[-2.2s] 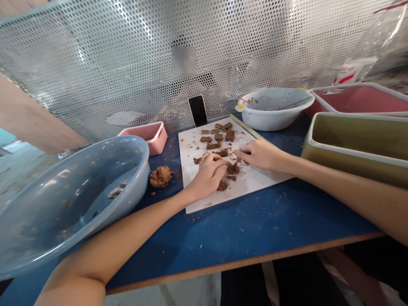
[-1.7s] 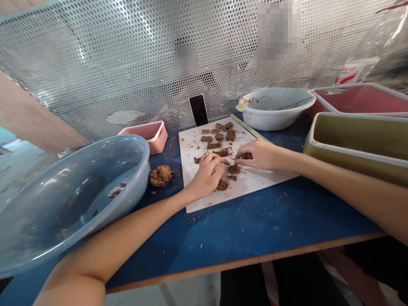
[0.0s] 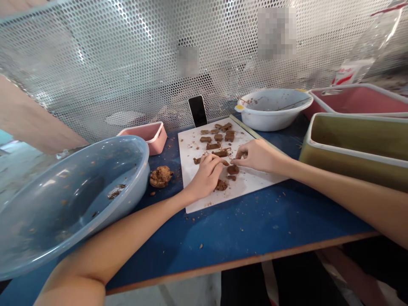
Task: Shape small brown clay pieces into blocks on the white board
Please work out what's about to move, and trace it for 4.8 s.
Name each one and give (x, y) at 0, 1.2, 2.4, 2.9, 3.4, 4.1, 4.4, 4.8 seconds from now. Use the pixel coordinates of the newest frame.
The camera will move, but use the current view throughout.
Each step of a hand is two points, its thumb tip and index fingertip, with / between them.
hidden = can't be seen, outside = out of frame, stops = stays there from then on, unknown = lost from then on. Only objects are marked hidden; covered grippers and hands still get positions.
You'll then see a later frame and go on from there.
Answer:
small brown clay block: (244, 155) (245, 153) (246, 156) (245, 152) (238, 158) (235, 163) stops
left hand: (220, 162)/(227, 170) (224, 165)/(232, 170) (224, 166)/(232, 171) (220, 165)/(220, 174) (220, 167)/(214, 182) (216, 166)/(220, 164) stops
right hand: (231, 162)/(239, 163) (233, 158)/(237, 161) (234, 160)/(241, 164) (232, 154)/(250, 160) (234, 175)/(230, 174) (231, 180)/(231, 179) stops

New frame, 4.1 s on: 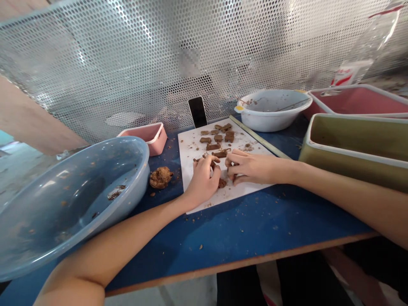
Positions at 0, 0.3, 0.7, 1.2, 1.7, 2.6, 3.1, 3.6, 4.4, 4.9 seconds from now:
right hand: (231, 181)/(231, 180) (234, 181)/(231, 181) (232, 182)/(231, 179) (231, 166)/(231, 164) (228, 163)/(228, 161) (227, 166)/(219, 167) (227, 164)/(222, 169) (225, 169)/(226, 170) (231, 163)/(220, 170) (229, 164)/(229, 171)

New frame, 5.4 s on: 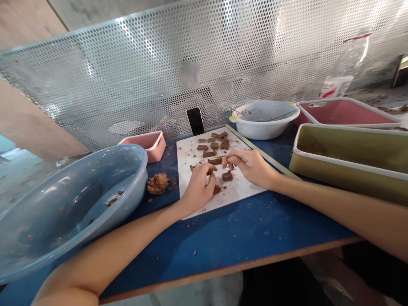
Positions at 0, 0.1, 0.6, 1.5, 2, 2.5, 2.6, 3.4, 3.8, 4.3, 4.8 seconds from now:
left hand: (211, 174)/(216, 173) (211, 174)/(216, 173) (216, 177)/(222, 177) (221, 180)/(227, 176) (218, 178)/(222, 175) stops
right hand: (226, 158)/(223, 166) (223, 162)/(223, 165) (226, 155)/(226, 160) (234, 170)/(234, 172) (232, 169)/(225, 171) (232, 170)/(228, 175) (232, 169)/(229, 176) (231, 171)/(229, 174) (231, 171)/(228, 174) (226, 166)/(234, 170) (226, 170)/(233, 173)

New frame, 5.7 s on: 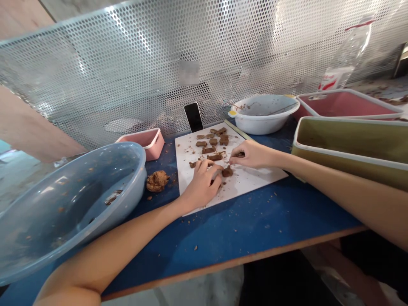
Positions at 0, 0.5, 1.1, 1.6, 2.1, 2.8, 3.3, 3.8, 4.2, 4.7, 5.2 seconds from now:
small brown clay block: (240, 155) hidden hidden hidden hidden hidden (239, 159) (239, 159) (242, 157) (240, 163) (239, 164)
left hand: (218, 174)/(223, 173) (223, 176)/(228, 173) (222, 175)/(228, 172) (222, 176)/(229, 171) (222, 175)/(228, 172) (221, 175)/(228, 172) (219, 174)/(224, 173) (219, 174)/(224, 173) (224, 179)/(230, 178) (219, 174)/(225, 175) (219, 175)/(225, 176)
right hand: (228, 160)/(238, 165) (224, 154)/(233, 167) (227, 154)/(235, 167) (229, 152)/(233, 166) (229, 153)/(234, 166) (229, 153)/(234, 166) (230, 165)/(225, 168) (230, 165)/(226, 167) (228, 164)/(235, 168) (231, 171)/(228, 175) (230, 172)/(228, 176)

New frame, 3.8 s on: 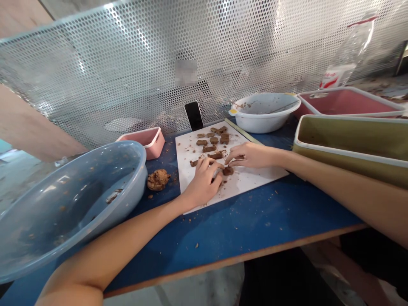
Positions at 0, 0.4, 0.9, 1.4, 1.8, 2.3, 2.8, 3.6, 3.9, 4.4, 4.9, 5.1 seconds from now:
right hand: (230, 164)/(226, 166) (228, 163)/(236, 167) (231, 169)/(229, 173) (231, 170)/(228, 174) (235, 167)/(228, 170) (234, 167)/(229, 170) (242, 166)/(235, 175) (228, 156)/(222, 149) (226, 160)/(225, 152) (227, 150)/(238, 158) (228, 149)/(230, 155) (227, 147)/(235, 156)

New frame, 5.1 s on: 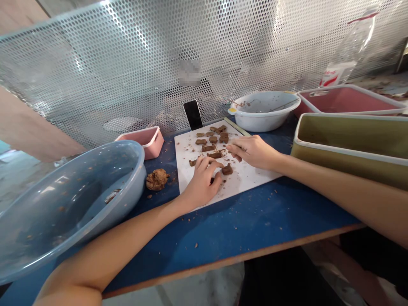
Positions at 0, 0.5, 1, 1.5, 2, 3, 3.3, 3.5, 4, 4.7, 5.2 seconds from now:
small brown clay block: (237, 156) (234, 155) (232, 153) hidden hidden hidden (232, 154) (234, 153) (235, 152) (233, 147) (232, 152)
left hand: (217, 173)/(224, 170) (217, 172)/(224, 170) (216, 172)/(223, 170) (219, 169)/(222, 170) (221, 167)/(221, 171) (219, 166)/(218, 173) (215, 166)/(215, 176) (216, 166)/(216, 176) (217, 167)/(216, 177) (218, 167)/(217, 177) (213, 169)/(216, 170)
right hand: (226, 146)/(235, 156) (226, 149)/(230, 155) (224, 159)/(229, 160) (222, 168)/(222, 165) (222, 169)/(220, 163) (223, 168)/(220, 165) (225, 157)/(226, 160) (225, 155)/(227, 158) (228, 150)/(232, 158) (225, 152)/(223, 150) (224, 157)/(222, 156)

